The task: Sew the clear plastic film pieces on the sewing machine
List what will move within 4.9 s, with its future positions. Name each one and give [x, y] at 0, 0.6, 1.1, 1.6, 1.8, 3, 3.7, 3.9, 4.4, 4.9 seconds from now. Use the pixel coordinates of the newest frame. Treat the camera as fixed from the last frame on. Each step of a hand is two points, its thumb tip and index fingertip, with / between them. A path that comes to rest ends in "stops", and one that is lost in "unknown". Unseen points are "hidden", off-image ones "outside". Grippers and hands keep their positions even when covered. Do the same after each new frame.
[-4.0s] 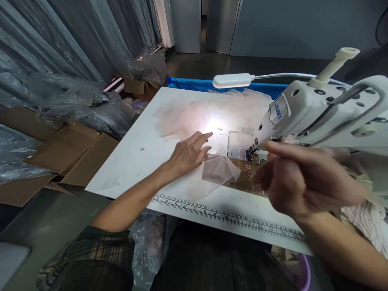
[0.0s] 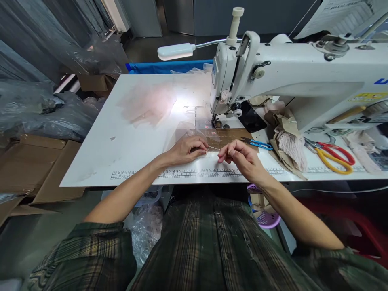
sheer pale pink film piece: [199, 144] [196, 141] [198, 138] [197, 138] [196, 138] [200, 131] [204, 125] [203, 127] [201, 133] [202, 131]
left hand: [208, 154]/[207, 155] [207, 150]/[206, 153] [201, 141]/[205, 141] [203, 157]/[204, 147] [194, 133]/[198, 132] [207, 124]/[209, 117] [195, 141]/[196, 142] [202, 146]/[203, 146] [199, 149]/[198, 152] [204, 144]/[204, 144]
right hand: [229, 150]/[229, 157] [210, 159]/[209, 161] [220, 155]/[222, 164] [216, 140]/[210, 139] [211, 137]/[205, 136] [211, 141]/[205, 137] [218, 136]/[208, 121] [221, 132]/[212, 121] [214, 141]/[204, 137] [218, 134]/[208, 130]

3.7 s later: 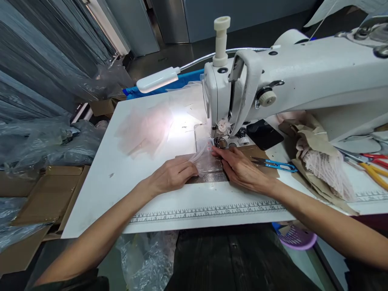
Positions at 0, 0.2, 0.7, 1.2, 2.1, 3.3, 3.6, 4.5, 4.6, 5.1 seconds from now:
sheer pale pink film piece: [204, 159] [205, 162] [204, 165] [205, 165] [203, 168] [205, 165] [205, 165] [205, 166] [205, 165] [202, 170]
left hand: [197, 175]/[199, 176] [205, 183]/[207, 182] [202, 184]/[203, 186] [208, 177]/[208, 175] [208, 170]/[207, 169] [210, 185]/[210, 185] [210, 184]/[209, 184] [211, 185]/[210, 183] [211, 184]/[211, 183] [194, 179]/[199, 169]
right hand: [225, 162]/[210, 147] [227, 158]/[215, 146] [221, 167]/[208, 163] [224, 160]/[211, 156] [226, 178]/[210, 179] [224, 166]/[210, 160] [226, 166]/[210, 161] [229, 171]/[212, 169] [228, 174]/[212, 172] [227, 174]/[212, 173]

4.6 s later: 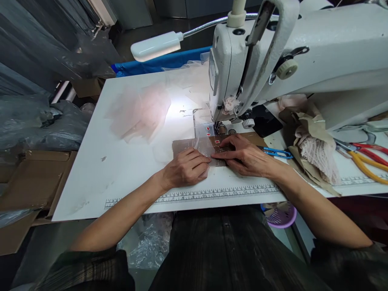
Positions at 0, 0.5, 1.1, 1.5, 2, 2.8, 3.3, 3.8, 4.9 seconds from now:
sheer pale pink film piece: [204, 150] [201, 155] [203, 156] [204, 155] [206, 151] [207, 149] [208, 147] [208, 147] [210, 145]
left hand: [210, 169]/[209, 168] [196, 161]/[199, 152] [206, 153]/[204, 147] [207, 153]/[206, 144] [210, 143]/[213, 133] [210, 145]/[213, 131] [209, 143]/[211, 133] [212, 164]/[208, 160] [207, 163]/[209, 164]
right hand: [227, 159]/[211, 157] [225, 160]/[211, 159] [225, 159]/[210, 158] [225, 160]/[210, 158] [226, 151]/[213, 148] stops

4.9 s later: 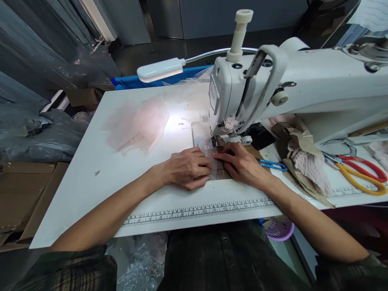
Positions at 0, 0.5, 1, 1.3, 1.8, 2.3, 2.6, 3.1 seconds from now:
sheer pale pink film piece: [210, 158] [210, 159] [211, 157] [211, 155] [211, 151] [209, 146] [207, 144] [206, 140]
left hand: [208, 177]/[209, 177] [208, 182]/[212, 172] [211, 176]/[212, 164] [212, 172]/[214, 163] [211, 172]/[214, 162] [211, 173]/[215, 161] [211, 171]/[215, 157] [209, 168]/[213, 149]
right hand: [225, 163]/[213, 158] [223, 160]/[213, 152] [222, 160]/[214, 152] [225, 156]/[216, 149] [232, 153]/[220, 151] [226, 161]/[215, 156] [226, 160]/[215, 154] [224, 158]/[214, 149]

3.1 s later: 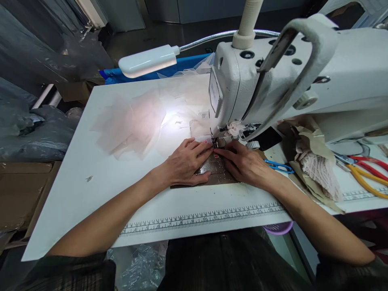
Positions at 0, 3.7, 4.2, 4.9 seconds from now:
sheer pale pink film piece: hidden [190, 194] [191, 187] [195, 188]
left hand: [209, 173]/[213, 151] [177, 171]/[181, 165] [172, 160]/[173, 160] [179, 162]/[173, 159]
right hand: [225, 161]/[215, 150] [317, 240]/[310, 235] [235, 197]/[220, 190] [219, 192]/[206, 187]

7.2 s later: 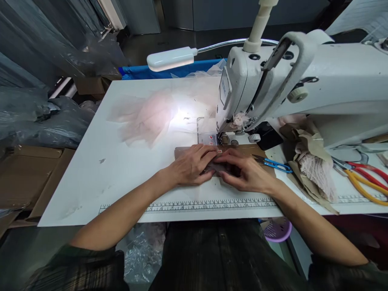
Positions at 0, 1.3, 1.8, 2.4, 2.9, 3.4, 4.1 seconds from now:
sheer pale pink film piece: [212, 166] [212, 156] [212, 157] [208, 165] [210, 164] [208, 162] [210, 158]
left hand: [214, 171]/[220, 157] [215, 174]/[212, 174] [215, 174]/[212, 174] [213, 156]/[214, 154] [214, 161]/[217, 150] [214, 155]/[216, 143] [213, 155]/[217, 141]
right hand: [223, 172]/[215, 164] [227, 160]/[216, 154] [232, 163]/[216, 158] [230, 171]/[216, 166] [229, 172]/[217, 167] [229, 163]/[217, 159] [228, 162]/[217, 156]

